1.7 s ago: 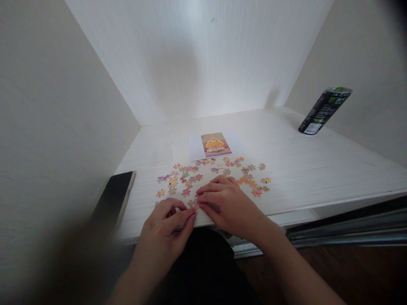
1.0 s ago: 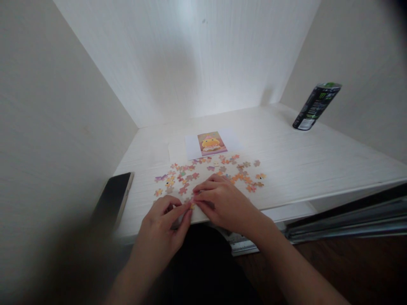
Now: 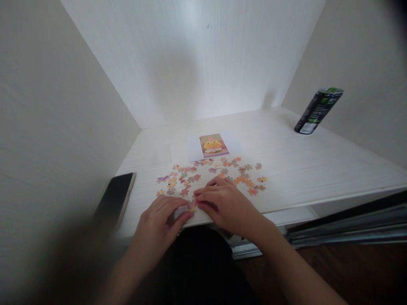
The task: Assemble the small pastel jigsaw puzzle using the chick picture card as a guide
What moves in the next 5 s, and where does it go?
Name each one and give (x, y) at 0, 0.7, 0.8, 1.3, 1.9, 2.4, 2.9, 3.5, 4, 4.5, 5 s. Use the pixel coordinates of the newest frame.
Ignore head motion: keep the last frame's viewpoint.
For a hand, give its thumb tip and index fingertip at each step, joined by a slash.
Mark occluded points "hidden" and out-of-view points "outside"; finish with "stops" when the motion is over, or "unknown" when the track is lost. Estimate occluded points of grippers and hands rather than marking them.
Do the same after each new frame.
left hand: (190, 215)/(189, 205) (163, 209)/(161, 195) (165, 207)/(164, 193) (165, 201)/(168, 190) (160, 202)/(160, 182) (156, 197)/(158, 183) (163, 188)/(169, 183) (165, 185)/(170, 187) (168, 184)/(168, 185) (167, 185)/(169, 183) (167, 184)/(171, 183)
right hand: (201, 205)/(195, 206) (227, 175)/(229, 169) (233, 171)/(236, 169) (245, 166)/(247, 172) (246, 167)/(246, 172) (246, 167)/(246, 172) (245, 168)/(245, 173) stops

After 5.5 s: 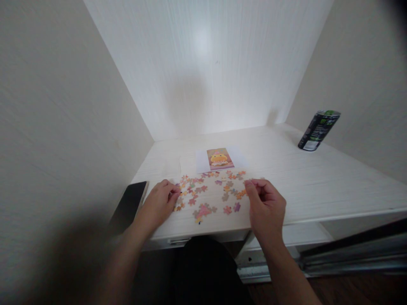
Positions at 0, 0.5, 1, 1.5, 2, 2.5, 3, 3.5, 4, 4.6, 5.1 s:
yellow puzzle piece with black eye: (181, 191) (178, 191) (190, 200) (206, 208) (215, 194) stops
yellow-orange puzzle piece: hidden hidden hidden hidden hidden hidden (196, 193) (208, 205) (207, 216) (203, 221) (208, 217)
left hand: (178, 193)/(179, 196) (178, 191)/(179, 195) (186, 203)/(189, 205) (197, 212)/(202, 208) (178, 187)/(180, 186) (178, 189)/(180, 189) (198, 198)/(200, 194) (207, 205)/(209, 195) (205, 220)/(210, 211) (202, 220)/(214, 213) (190, 225)/(200, 217)
right hand: (247, 182)/(247, 187) (247, 182)/(246, 187) (239, 186)/(238, 188) (212, 211)/(209, 208) (219, 196)/(217, 196) (220, 194)/(219, 191) (223, 196)/(218, 191) (212, 211)/(211, 206) (211, 218)/(209, 212) (208, 218)/(202, 211) (214, 214)/(209, 215)

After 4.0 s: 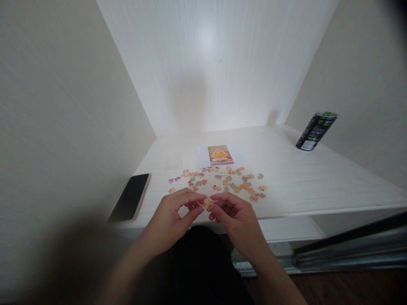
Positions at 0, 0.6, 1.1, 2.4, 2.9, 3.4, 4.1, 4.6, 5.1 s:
yellow-orange puzzle piece: (207, 203) (203, 208) (207, 206) (205, 210) (204, 210) (204, 211) (208, 212) (207, 210) (207, 208)
left hand: (204, 207)/(210, 200) (202, 207)/(213, 202) (190, 213)/(200, 206) (194, 221)/(201, 215) (193, 223)/(201, 217) (194, 225)/(201, 217) (195, 225)/(203, 215) (198, 223)/(204, 205) (198, 223)/(203, 206)
right hand: (210, 206)/(209, 201) (208, 206)/(202, 200) (213, 204)/(208, 205) (210, 212)/(206, 215) (209, 212)/(208, 216) (209, 214)/(206, 212) (212, 213)/(209, 214) (210, 211)/(206, 210) (210, 211)/(206, 206)

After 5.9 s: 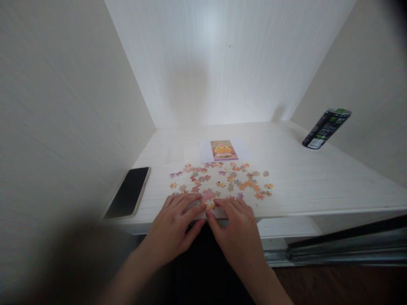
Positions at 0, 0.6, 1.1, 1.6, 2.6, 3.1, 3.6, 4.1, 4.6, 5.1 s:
yellow-orange puzzle piece: (212, 205) (212, 206) (211, 205) (212, 206) (211, 207) (210, 205) (216, 208) (219, 204) (240, 192) hidden
yellow-orange puzzle piece: (174, 186) (174, 186) (174, 186) (174, 186) (174, 186) (174, 186) (174, 186) (172, 186) (181, 191) (212, 207)
left hand: (201, 221)/(208, 207) (201, 222)/(208, 209) (201, 224)/(207, 208) (200, 222)/(207, 210) (198, 219)/(206, 209) (199, 218)/(206, 208) (171, 189)/(174, 178) (171, 188)/(175, 177) (180, 190)/(178, 178) (208, 200)/(207, 181)
right hand: (212, 212)/(212, 203) (213, 212)/(214, 203) (214, 211)/(214, 204) (214, 212)/(214, 204) (213, 214)/(210, 207) (211, 209)/(211, 202) (223, 215)/(224, 205) (218, 208)/(215, 202) (240, 193)/(238, 188) (217, 207)/(214, 206)

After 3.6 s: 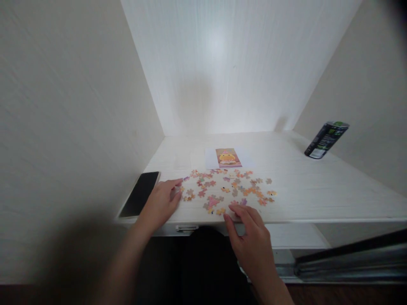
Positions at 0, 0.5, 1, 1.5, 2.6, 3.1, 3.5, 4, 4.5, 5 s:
yellow-orange puzzle piece: (221, 211) (223, 208) (243, 197) hidden hidden hidden hidden hidden hidden hidden
yellow-orange puzzle piece: (181, 190) (180, 190) (189, 194) (217, 208) (232, 213) (228, 214) (226, 210) (226, 211) (225, 208) (223, 207)
left hand: (180, 192)/(182, 182) (179, 191)/(183, 182) (189, 193)/(186, 182) (214, 201)/(213, 185) (221, 216)/(226, 209) (224, 220)/(228, 213) (222, 216)/(225, 210) (218, 214)/(221, 206) (212, 211)/(221, 203) (212, 212)/(221, 205)
right hand: (227, 217)/(228, 208) (223, 211)/(220, 206) (243, 198)/(241, 193) (222, 209)/(219, 208) (236, 210)/(233, 215) (233, 214)/(230, 219) (231, 217)/(228, 214) (234, 218)/(228, 214) (231, 215)/(228, 213) (227, 211)/(224, 207)

